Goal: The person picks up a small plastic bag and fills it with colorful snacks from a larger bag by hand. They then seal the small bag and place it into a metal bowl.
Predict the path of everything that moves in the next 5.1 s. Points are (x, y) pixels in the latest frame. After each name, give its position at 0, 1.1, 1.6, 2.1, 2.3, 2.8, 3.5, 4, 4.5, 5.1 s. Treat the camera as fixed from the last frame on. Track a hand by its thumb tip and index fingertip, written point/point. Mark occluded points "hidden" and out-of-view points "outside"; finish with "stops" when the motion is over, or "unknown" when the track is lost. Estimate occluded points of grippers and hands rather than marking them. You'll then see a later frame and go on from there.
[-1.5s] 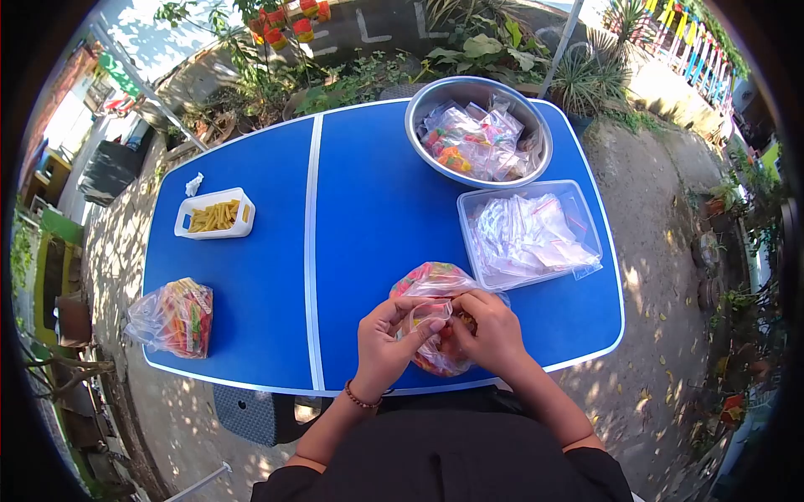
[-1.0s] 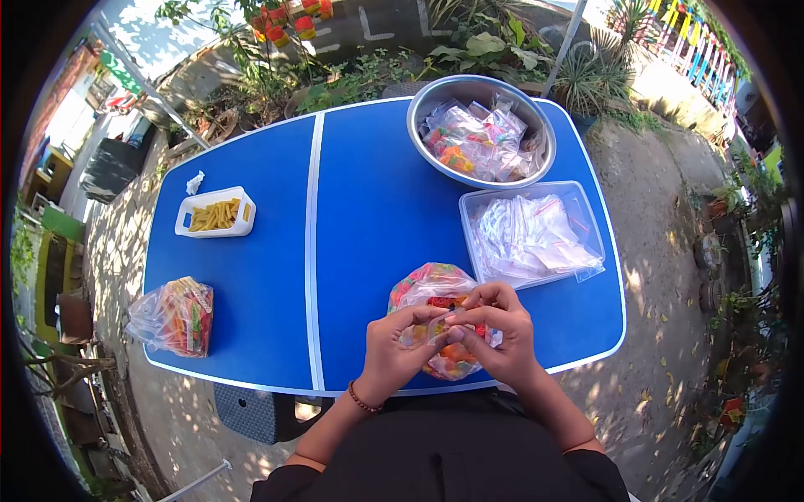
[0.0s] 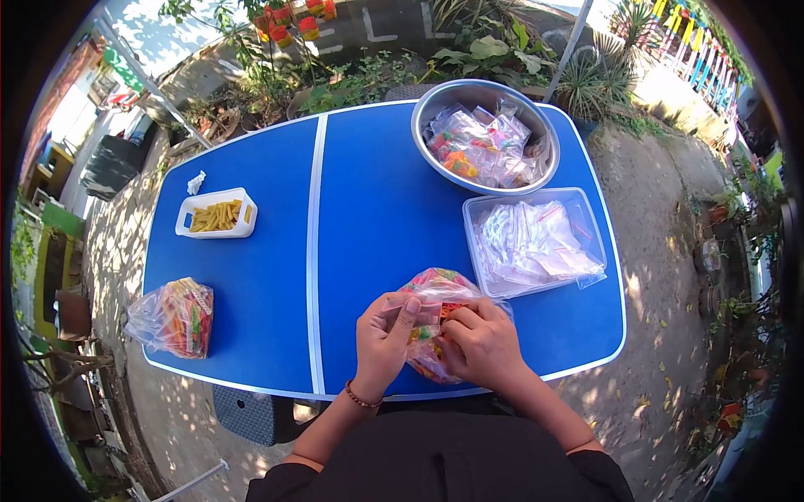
small clear zip bag: (420, 316) (406, 322) (438, 340) (421, 323) (425, 324) (450, 338) (452, 349) (466, 348) (463, 301) (489, 138)
left hand: (412, 303)/(422, 301) (391, 302)/(400, 295) (450, 345)/(443, 324) (396, 302)/(418, 291) (403, 307)/(424, 294) (434, 333)/(439, 325) (450, 349)/(449, 343) (458, 345)/(460, 334) (451, 316)/(440, 286) (444, 287)/(437, 271)
right hand: (444, 338)/(450, 329) (457, 328)/(458, 325) (459, 335)/(466, 328) (454, 347)/(455, 330) (450, 350)/(452, 339) (474, 334)/(475, 326) (471, 349)/(471, 343) (487, 350)/(486, 339) (499, 310)/(495, 299) (511, 167)/(511, 150)

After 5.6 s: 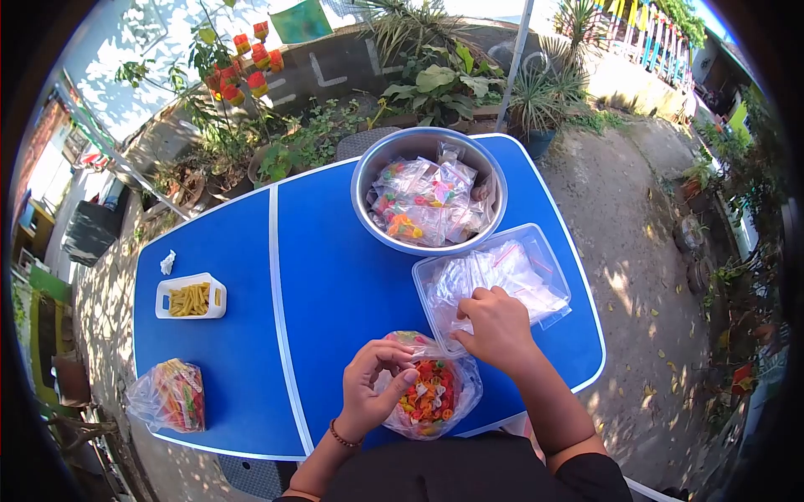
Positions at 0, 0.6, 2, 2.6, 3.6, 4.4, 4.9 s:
small clear zip bag: (462, 320) (480, 324) (382, 401) (409, 411) (388, 400) (408, 411) (407, 401)
left hand: (413, 374)/(406, 359) (425, 401)/(427, 385) (382, 398)/(388, 386) (417, 412)/(413, 396) (393, 398)/(397, 383) (419, 415)/(417, 395) (401, 400)/(416, 389)
right hand: (464, 327)/(468, 319) (490, 303)/(491, 299) (426, 399)/(418, 391) (426, 409)/(426, 397) (436, 399)/(428, 390) (431, 400)/(430, 392) (436, 392)/(431, 382)

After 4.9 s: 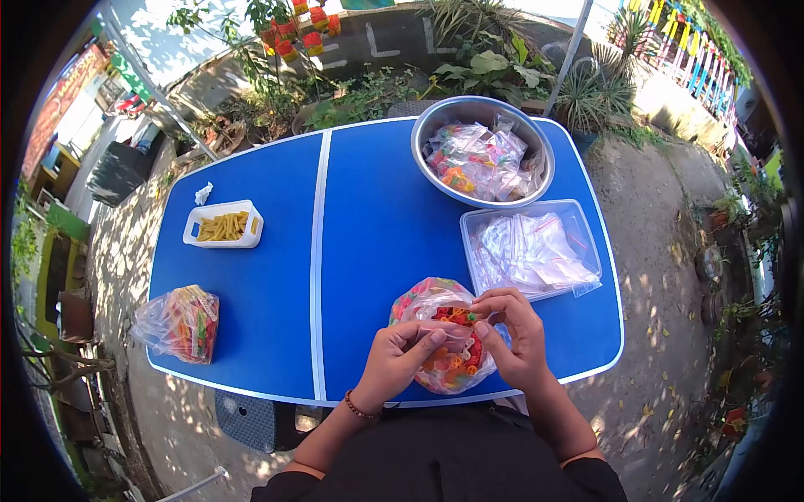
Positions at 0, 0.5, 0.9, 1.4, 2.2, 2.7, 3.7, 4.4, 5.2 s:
small clear zip bag: (445, 338) (422, 325) (414, 325) (432, 342) (442, 343) (420, 327) (423, 333) (406, 322) (407, 325)
left hand: (440, 334)/(454, 328) (406, 310)/(425, 309) (397, 307)/(416, 306) (443, 343)/(445, 330) (444, 340)/(450, 324) (414, 315)/(426, 310) (412, 315)/(428, 313) (388, 307)/(406, 303) (392, 310)/(410, 305)
right hand: (477, 331)/(473, 319) (451, 340)/(453, 334) (455, 333)/(458, 332) (482, 324)/(476, 311) (469, 333)/(461, 327) (471, 357)/(469, 343) (473, 323)/(469, 318) (444, 336)/(436, 321) (437, 344)/(436, 332)

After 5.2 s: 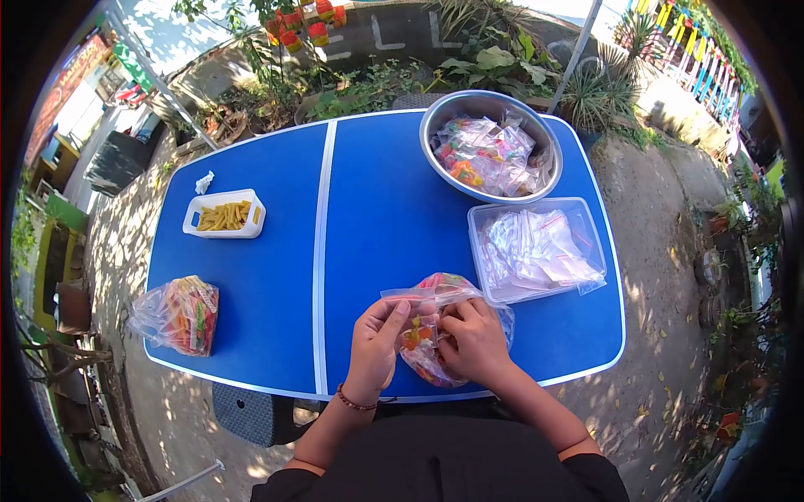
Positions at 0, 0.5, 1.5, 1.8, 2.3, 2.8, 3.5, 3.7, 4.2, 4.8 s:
small clear zip bag: (415, 319) (423, 323) (449, 346) (452, 336) (425, 318) (418, 319) (445, 342) (449, 343) (453, 347) (417, 321)
left hand: (400, 303)/(418, 299) (417, 308)/(427, 302) (459, 351)/(459, 330) (447, 335)/(455, 329) (421, 310)/(431, 299) (407, 303)/(422, 296) (451, 347)/(449, 332) (455, 349)/(455, 332) (456, 356)/(460, 344) (402, 302)/(418, 295)
right hand: (443, 339)/(442, 327) (462, 345)/(458, 334) (472, 345)/(470, 335) (486, 330)/(476, 325) (459, 328)/(452, 311) (448, 330)/(447, 322) (476, 323)/(485, 306) (467, 338)/(471, 319) (476, 345)/(482, 331) (468, 331)/(459, 318)

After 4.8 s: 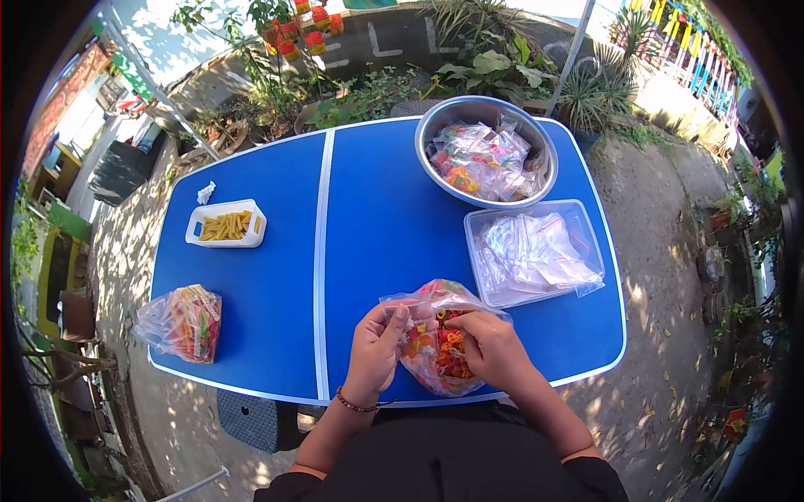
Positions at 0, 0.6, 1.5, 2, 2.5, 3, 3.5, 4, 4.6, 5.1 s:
small clear zip bag: (415, 326) (410, 322) (436, 339) (444, 348) (456, 348) (456, 357) (454, 355) (458, 352) (492, 188) (488, 151)
left hand: (399, 308)/(415, 301) (394, 306)/(411, 297) (439, 343)/(435, 330) (447, 349)/(456, 338) (437, 336)/(443, 329) (445, 348)/(446, 344) (449, 352)/(446, 346) (466, 357)/(457, 333) (459, 330)/(450, 290) (454, 330)/(451, 304)
right hand: (466, 336)/(456, 323) (456, 341)/(456, 330) (474, 326)/(476, 316) (465, 352)/(460, 342) (479, 343)/(482, 333) (473, 351)/(476, 345) (467, 352)/(468, 346) (482, 352)/(473, 343) (508, 194)/(505, 180) (511, 257)/(506, 245)

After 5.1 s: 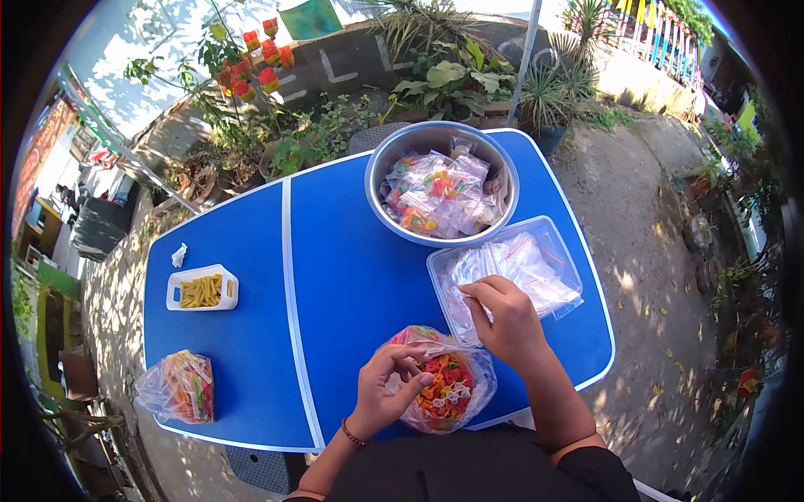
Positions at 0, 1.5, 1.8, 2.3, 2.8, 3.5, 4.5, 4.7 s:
small clear zip bag: (467, 299) (425, 384) (403, 379) (402, 388) (413, 392) (423, 402) (401, 386) (403, 383)
left hand: (427, 378)/(419, 354) (410, 376)/(423, 360) (391, 373)/(401, 365) (413, 389)/(407, 377) (424, 397)/(418, 382) (433, 407)/(435, 388) (399, 378)/(407, 373) (401, 377)/(410, 371)
right hand: (473, 301)/(467, 289) (438, 411)/(454, 402) (450, 388)/(452, 381) (438, 378)/(439, 372) (460, 373)/(451, 367) (440, 403)/(434, 400) (454, 394)/(450, 389) (436, 373)/(431, 367)

